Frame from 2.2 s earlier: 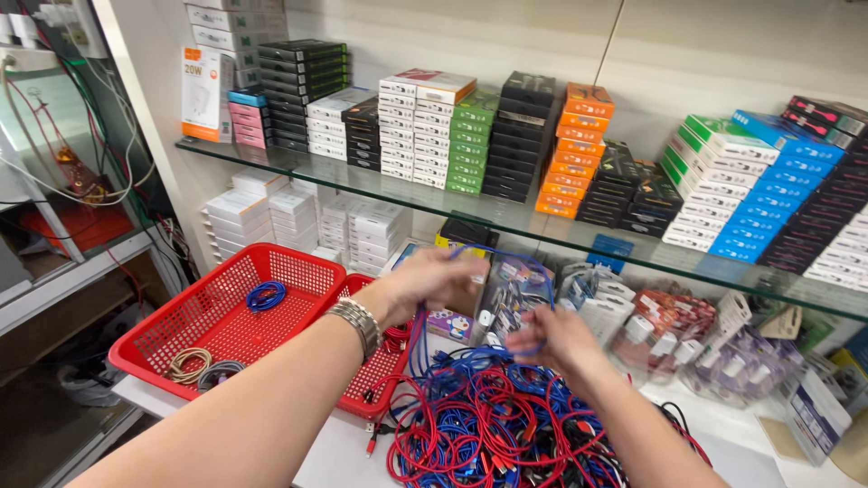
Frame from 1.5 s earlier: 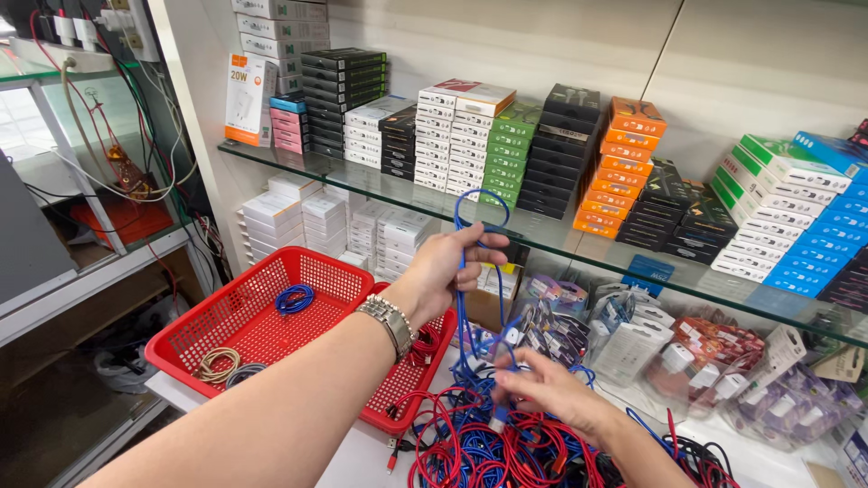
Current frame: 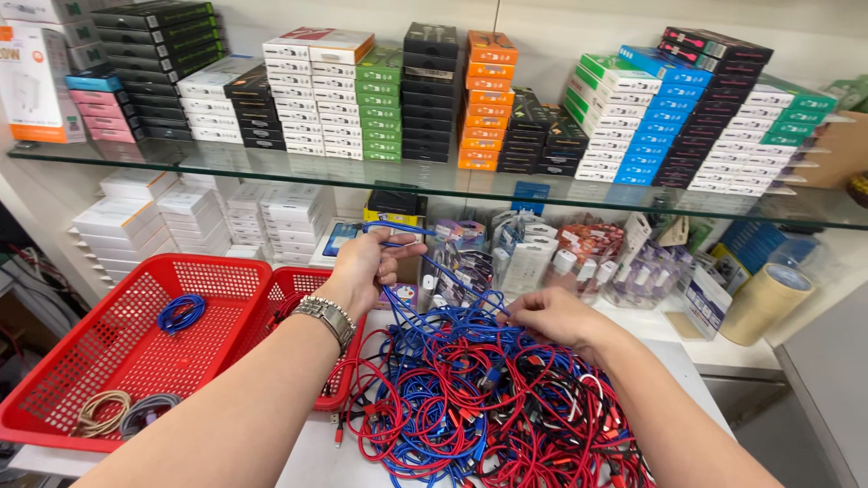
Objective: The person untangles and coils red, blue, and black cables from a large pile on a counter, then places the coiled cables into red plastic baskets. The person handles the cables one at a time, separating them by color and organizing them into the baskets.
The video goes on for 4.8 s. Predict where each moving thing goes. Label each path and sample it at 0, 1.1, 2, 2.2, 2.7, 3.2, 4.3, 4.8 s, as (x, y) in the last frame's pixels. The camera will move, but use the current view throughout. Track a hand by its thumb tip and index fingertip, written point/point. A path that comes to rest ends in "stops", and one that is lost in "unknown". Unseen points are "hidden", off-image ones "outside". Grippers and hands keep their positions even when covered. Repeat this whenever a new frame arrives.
blue charging cable: (427, 264) (552, 303) (528, 270) (520, 261) (497, 272) (489, 284) (480, 294) (484, 267)
left hand: (386, 235)/(409, 236) (546, 301)/(544, 308) (434, 308)/(443, 294) (441, 258)/(454, 266) (503, 276)/(501, 282) (460, 230)/(470, 239) (500, 282)/(498, 302) (476, 255)/(480, 277)
right hand: (513, 317)/(502, 316) (602, 255)/(586, 264) (651, 265)/(606, 248) (652, 257)/(612, 240) (548, 273)/(539, 282) (610, 317)/(598, 331) (560, 282)/(542, 291) (576, 263)/(566, 270)

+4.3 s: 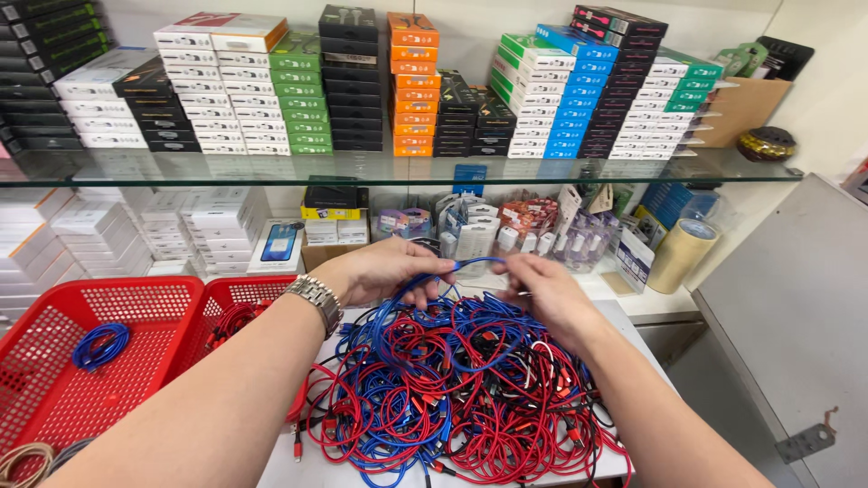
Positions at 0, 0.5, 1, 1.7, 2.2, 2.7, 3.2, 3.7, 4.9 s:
blue charging cable: (431, 278) (432, 250) (348, 256) (429, 278) (374, 242) (388, 258) (348, 265) (342, 259) (341, 238)
left hand: (449, 263)/(449, 283) (421, 240)/(427, 261) (341, 160)/(365, 167) (360, 321)/(345, 323) (327, 230)/(320, 264) (370, 240)/(357, 266) (309, 229)/(321, 237) (346, 199)/(363, 207) (291, 218)/(302, 226)
right hand: (507, 257)/(491, 268) (520, 236)/(512, 245) (369, 318)/(355, 334) (498, 268)/(499, 265) (490, 260)/(486, 261) (508, 294)/(516, 294) (459, 268)/(449, 278) (380, 325)/(370, 323) (477, 218)/(476, 226)

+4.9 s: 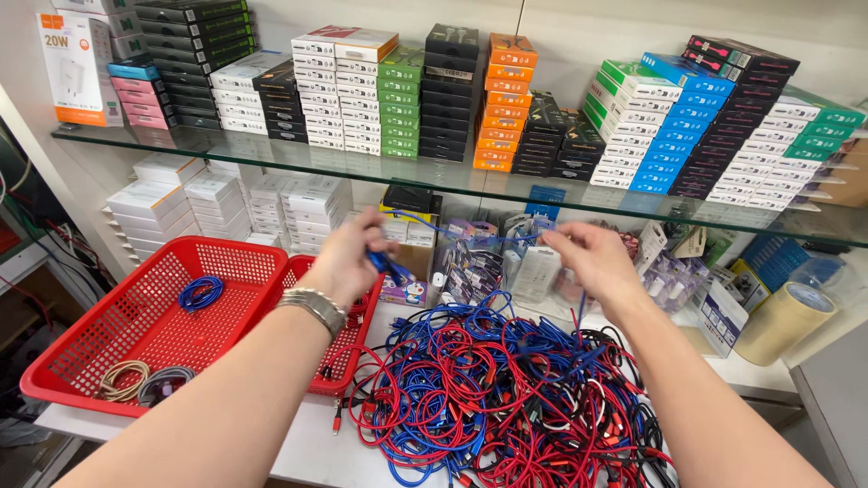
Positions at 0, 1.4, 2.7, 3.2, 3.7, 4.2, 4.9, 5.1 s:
blue charging cable: (414, 237) (498, 263) (477, 270) (477, 262) (486, 254) (479, 289) (480, 268) (495, 303)
left hand: (373, 212)/(381, 220) (517, 265)/(521, 279) (458, 230)/(466, 247) (476, 223)/(474, 233) (477, 211)/(507, 215) (480, 265)/(476, 288) (476, 273)/(468, 286) (487, 327)/(466, 316)
right hand: (549, 239)/(546, 246) (531, 338)/(531, 349) (692, 260)/(675, 267) (570, 295)/(546, 305) (544, 292)/(544, 320) (505, 299)/(500, 304) (511, 297)/(496, 297) (570, 229)/(557, 229)

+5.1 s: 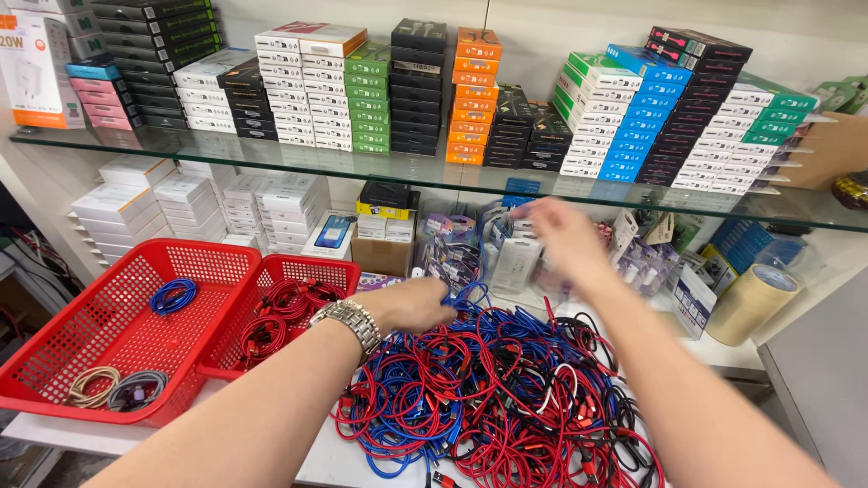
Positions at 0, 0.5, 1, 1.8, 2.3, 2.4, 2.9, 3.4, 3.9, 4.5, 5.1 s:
blue charging cable: (464, 291) (450, 285) (411, 261) (384, 261) (388, 239) (377, 216) (429, 310) (390, 259) (388, 301) (411, 281) (362, 285)
left hand: (457, 315)/(438, 305) (429, 245)/(430, 259) (421, 236)/(432, 242) (384, 261)/(381, 282) (364, 203)/(357, 210) (339, 185)/(343, 190) (443, 294)/(431, 330) (400, 234)/(409, 252) (418, 261)/(410, 294) (416, 260)/(433, 275) (382, 284)/(389, 285)
right hand: (533, 217)/(522, 217) (488, 253)/(467, 272) (435, 344)/(421, 357) (591, 237)/(585, 237) (534, 321)/(525, 318) (489, 357)/(485, 364) (528, 265)/(516, 276) (399, 329)/(397, 325) (422, 279)/(414, 271) (451, 274)/(430, 274) (395, 285)/(394, 279)

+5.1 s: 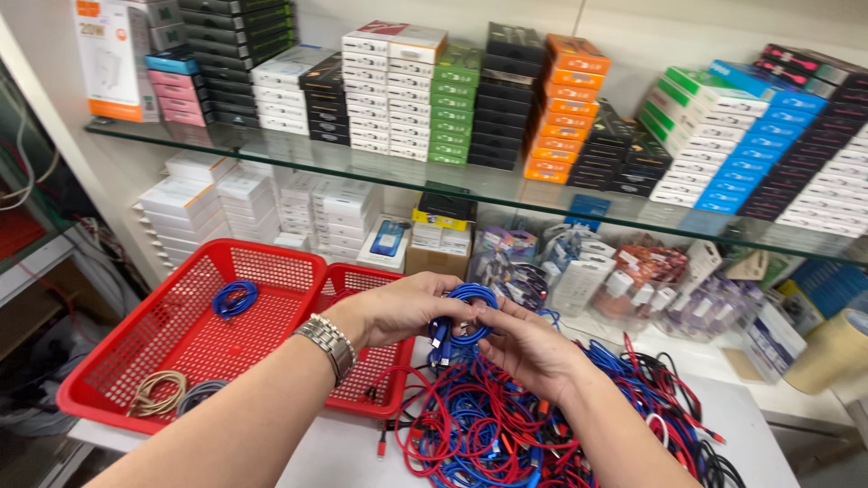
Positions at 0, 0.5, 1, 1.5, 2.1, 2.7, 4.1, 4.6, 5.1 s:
blue charging cable: (464, 316) (354, 298) (254, 294) (235, 288) (228, 297) stops
black charging cable: hidden hidden hidden hidden hidden hidden (711, 283) (677, 376) (674, 389)
red charging cable: hidden hidden hidden hidden hidden hidden (540, 357) (523, 346) (536, 346)
left hand: (474, 311)/(478, 312) (358, 279)/(362, 288) (251, 280)/(255, 285) (198, 286)/(205, 287) (205, 299)/(195, 287) (347, 262)/(348, 255) (546, 337)/(547, 327) (534, 306)/(535, 312) (532, 282)/(535, 284)
right hand: (482, 311)/(478, 303) (384, 284)/(364, 288) (294, 273)/(293, 273) (252, 276)/(257, 271) (238, 283)/(238, 277) (356, 263)/(349, 262) (799, 240)/(782, 244) (700, 382)/(692, 377) (559, 426)/(573, 400)

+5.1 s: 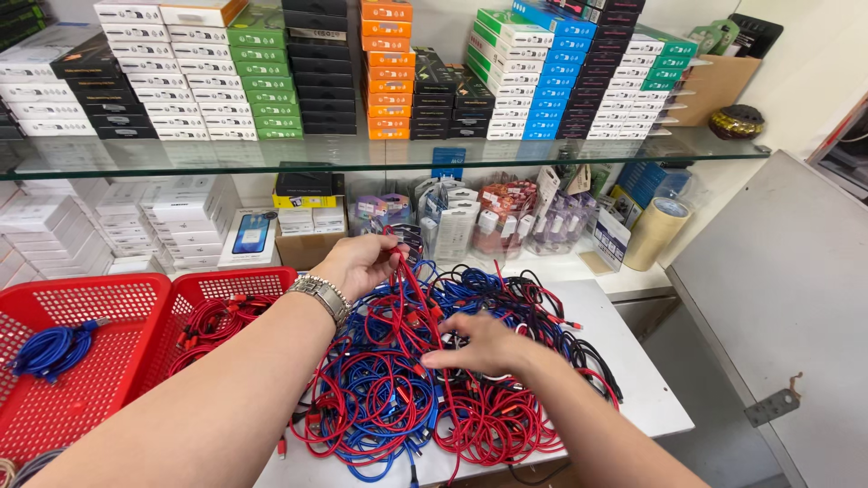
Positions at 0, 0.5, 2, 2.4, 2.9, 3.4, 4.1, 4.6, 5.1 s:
red charging cable: (407, 298) (429, 224) (384, 245) (340, 233) (377, 243) (364, 271) (365, 252) (350, 258) (374, 265)
left hand: (392, 240)/(396, 241) (374, 275)/(373, 282) (360, 268)/(373, 284) (313, 226)/(331, 251) (327, 270)/(340, 287) (396, 276)/(396, 294) (354, 255)/(365, 272) (321, 232)/(346, 232) (369, 245)/(374, 253)
right hand: (436, 363)/(449, 336) (523, 167)/(520, 176) (456, 201)/(447, 209) (488, 216)/(481, 224) (549, 188)/(549, 182) (392, 241)/(375, 243) (387, 215)/(371, 219) (404, 265)/(392, 276) (409, 292)/(403, 309)

